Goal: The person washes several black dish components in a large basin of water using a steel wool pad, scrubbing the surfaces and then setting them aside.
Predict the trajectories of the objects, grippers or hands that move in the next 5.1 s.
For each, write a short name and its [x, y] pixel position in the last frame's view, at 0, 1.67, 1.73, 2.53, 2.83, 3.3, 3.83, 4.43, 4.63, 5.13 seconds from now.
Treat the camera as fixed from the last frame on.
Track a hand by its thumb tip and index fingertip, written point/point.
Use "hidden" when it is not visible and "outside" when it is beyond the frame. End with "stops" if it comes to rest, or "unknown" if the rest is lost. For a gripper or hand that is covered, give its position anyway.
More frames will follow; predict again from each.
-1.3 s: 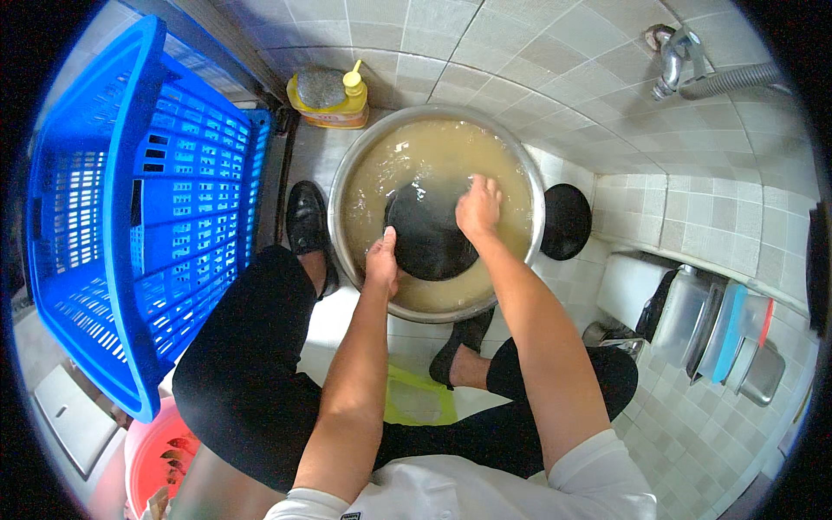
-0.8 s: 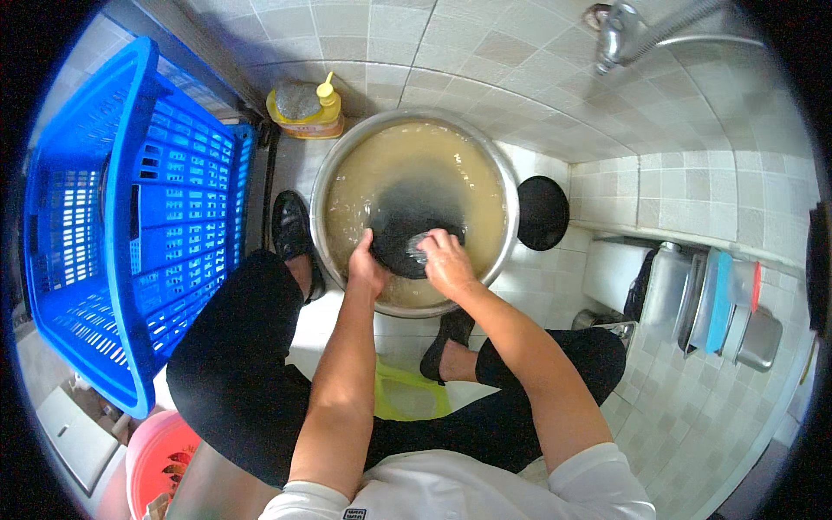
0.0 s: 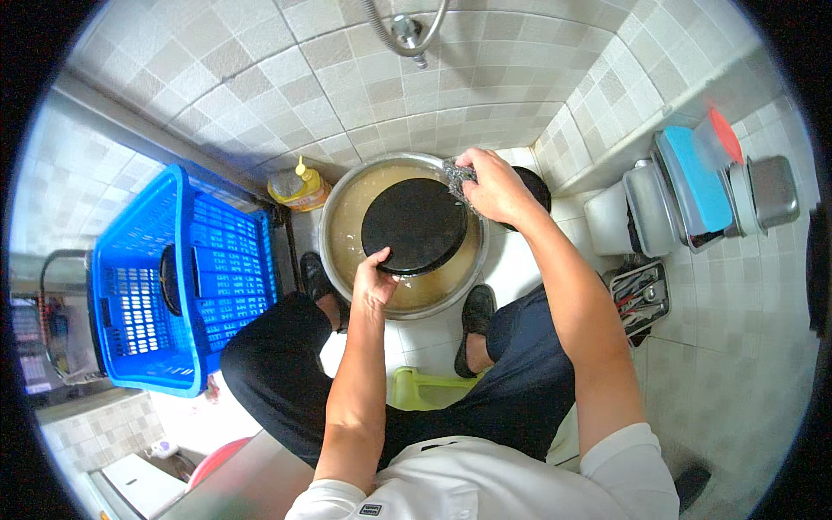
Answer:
round black pan: [413, 226] [411, 234] [411, 235] [413, 242] [416, 235] [407, 242] [409, 246] [403, 236] stops
steel wool pad: [459, 179] [427, 243] [424, 240] [438, 197] [454, 173] [457, 180] [460, 188] [460, 191] [461, 195] [454, 249]
left hand: [386, 248]/[389, 241] [415, 271]/[421, 265] [419, 273]/[425, 267] [411, 277]/[418, 271] [413, 272]/[421, 266] [409, 267]/[413, 263] [420, 275]/[420, 271] [413, 275]/[412, 274] [408, 276]/[409, 273] [386, 255]/[388, 247]
right hand: [471, 182]/[466, 163] [443, 230]/[432, 219] [441, 236]/[430, 229] [446, 198]/[439, 189] [460, 171]/[456, 159] [460, 178]/[458, 164] [465, 186]/[462, 173] [467, 191]/[463, 179] [468, 199]/[470, 186] [451, 234]/[454, 239]

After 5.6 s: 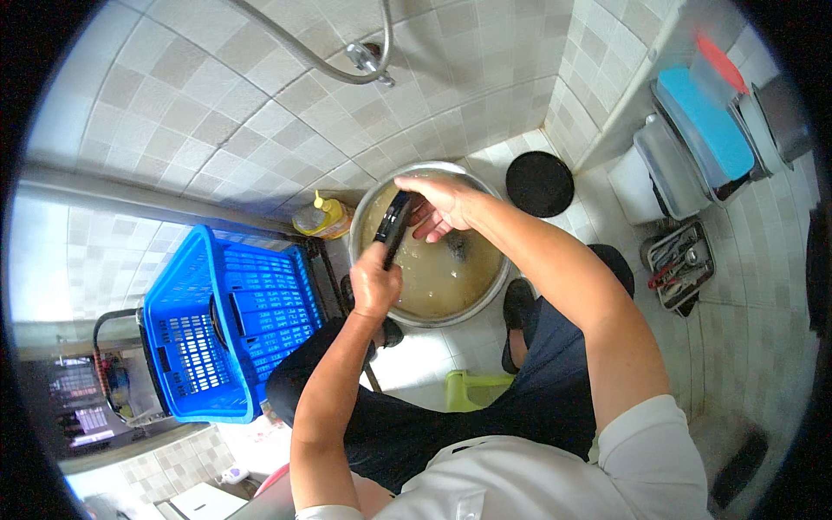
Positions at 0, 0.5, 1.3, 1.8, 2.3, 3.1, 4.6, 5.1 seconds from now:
round black pan: [394, 226] [442, 229] [462, 229] [458, 211] [461, 192] [505, 222] [592, 250] [595, 253]
left hand: [390, 265]/[389, 253] [351, 265]/[336, 253] [334, 236]/[318, 229] [330, 244]/[316, 240] [336, 243]/[325, 230] [330, 252]/[321, 237] [338, 257]/[331, 244] [335, 264]/[327, 251]
right hand: [405, 189]/[409, 208] [467, 222]/[467, 217] [496, 238]/[496, 229] [494, 218]/[489, 206] [504, 179]/[489, 169] [550, 210]/[543, 202] [615, 255]/[610, 249] [613, 253]/[613, 248]

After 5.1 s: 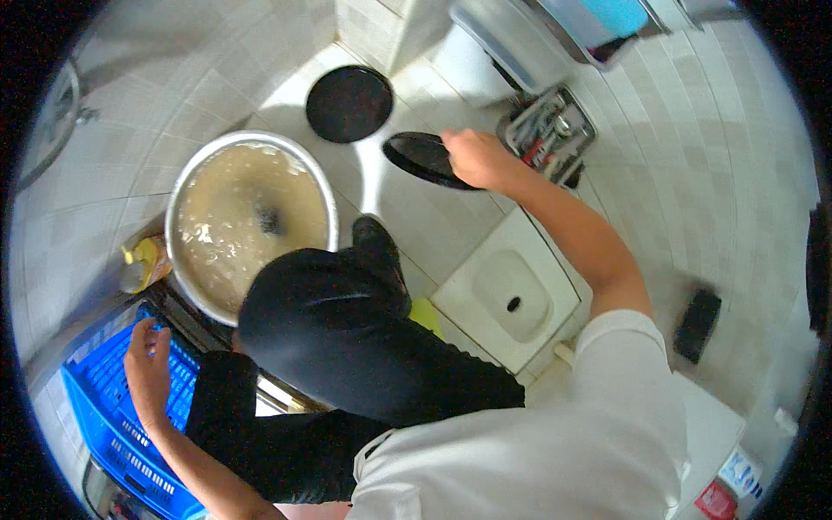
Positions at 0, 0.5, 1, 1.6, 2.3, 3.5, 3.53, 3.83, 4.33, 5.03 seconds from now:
round black pan: [432, 160] [384, 119] [356, 104] [384, 99] [389, 106] [362, 104] [360, 104] [356, 98] stops
left hand: [160, 333]/[148, 322] [166, 339]/[155, 327] [173, 340]/[158, 327] [175, 331]/[160, 318] [179, 341]/[163, 325] [213, 322]/[200, 313] [216, 321]/[203, 313] [259, 295]/[251, 292] [267, 257]/[260, 262] [260, 262]/[260, 267]
right hand: [455, 152]/[454, 145] [417, 123]/[417, 119] [377, 117]/[375, 115] [405, 133]/[403, 129] [402, 138]/[396, 133] [383, 130]/[382, 136] [381, 131]/[381, 138] [356, 128]/[362, 131] [290, 211]/[293, 195] [288, 232]/[273, 221]

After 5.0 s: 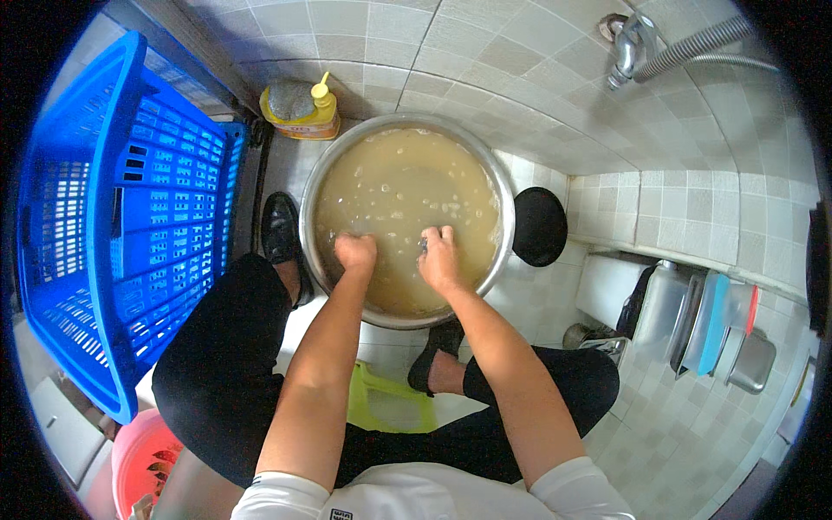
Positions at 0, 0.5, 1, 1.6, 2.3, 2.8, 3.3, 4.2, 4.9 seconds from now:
round black pan: hidden [403, 226] [404, 217] [413, 227] [396, 242] [400, 229] [397, 238] [394, 244] [408, 245]
steel wool pad: [426, 243] [426, 259] [419, 251] [416, 260] [398, 189] [397, 268] [402, 264] [411, 258] [375, 222]
left hand: [370, 237]/[363, 238] [373, 236]/[367, 236] [374, 232]/[360, 230] [381, 254]/[379, 243] [378, 261]/[382, 252] [377, 260]/[379, 256] [380, 273]/[379, 267] [381, 279]/[376, 251] [380, 267]/[390, 257]
right hand: [430, 256]/[431, 236] [425, 268]/[431, 247] [415, 264]/[431, 242] [418, 279]/[417, 258] [396, 203]/[395, 197] [412, 272]/[409, 268] [439, 229]/[438, 224] [420, 277]/[415, 268] [377, 227]/[377, 207]

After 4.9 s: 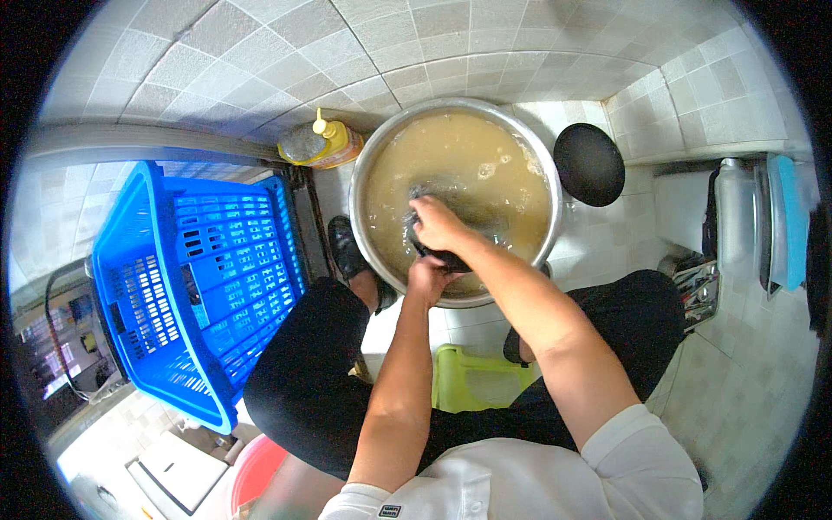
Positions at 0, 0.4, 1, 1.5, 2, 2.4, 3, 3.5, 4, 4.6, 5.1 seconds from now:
round black pan: [454, 227] [448, 221] [426, 217] [409, 213] [428, 211] [455, 206] [433, 217] [468, 232] [444, 214] [491, 222] [493, 233]
steel wool pad: [416, 218] [449, 261] [438, 238] [413, 239] [414, 223] [403, 234] [472, 225] [429, 229] [449, 269] [521, 185] [502, 192]
left hand: [434, 258]/[442, 244] [418, 253]/[437, 237] [430, 247]/[421, 233] [403, 265]/[389, 243] [420, 262]/[408, 240] [440, 263]/[431, 239] [435, 265]/[425, 247] [457, 275]/[454, 256] [427, 254]/[436, 251] [478, 283]/[474, 261] [475, 284]/[474, 265]
right hand: [419, 223]/[412, 205] [455, 263]/[453, 258] [443, 250]/[437, 235] [423, 241]/[419, 230] [429, 230]/[421, 220] [417, 239]/[403, 229] [486, 226]/[485, 221] [430, 226]/[426, 210] [452, 271]/[444, 256] [533, 196]/[524, 185] [514, 213]/[506, 205]

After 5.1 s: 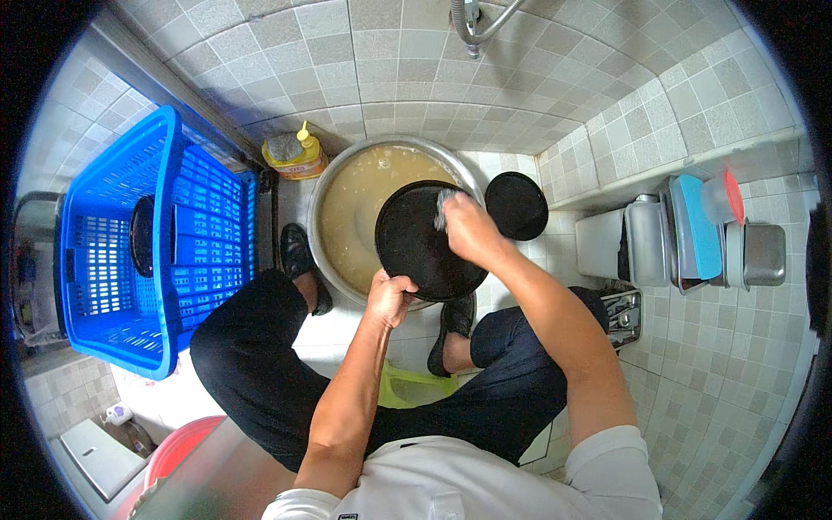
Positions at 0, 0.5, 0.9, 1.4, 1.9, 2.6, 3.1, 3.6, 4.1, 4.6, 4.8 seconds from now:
round black pan: [433, 240] [450, 249] [413, 224] [441, 244] [406, 223] [401, 223] [439, 241] [407, 219] [401, 219] [422, 232] [439, 240]
steel wool pad: [445, 208] [450, 201] [447, 240] [407, 202] [445, 209] [424, 253] [411, 191] [378, 253] [419, 206] [404, 232] [388, 217]
left hand: [413, 283]/[414, 266] [426, 290]/[426, 273] [403, 271]/[401, 254] [420, 290]/[421, 270] [395, 274]/[396, 256] [384, 254]/[386, 243] [414, 283]/[421, 255] [364, 261]/[382, 238] [385, 265]/[389, 239] [394, 273]/[401, 250] [402, 277]/[412, 251]
right hand: [453, 225]/[447, 219] [461, 212]/[456, 206] [457, 243]/[453, 239] [421, 217]/[415, 209] [459, 223]/[453, 216] [442, 267]/[435, 262] [420, 206]/[413, 198] [399, 264]/[387, 256] [428, 227]/[418, 222] [418, 245]/[413, 239] [407, 232]/[392, 224]

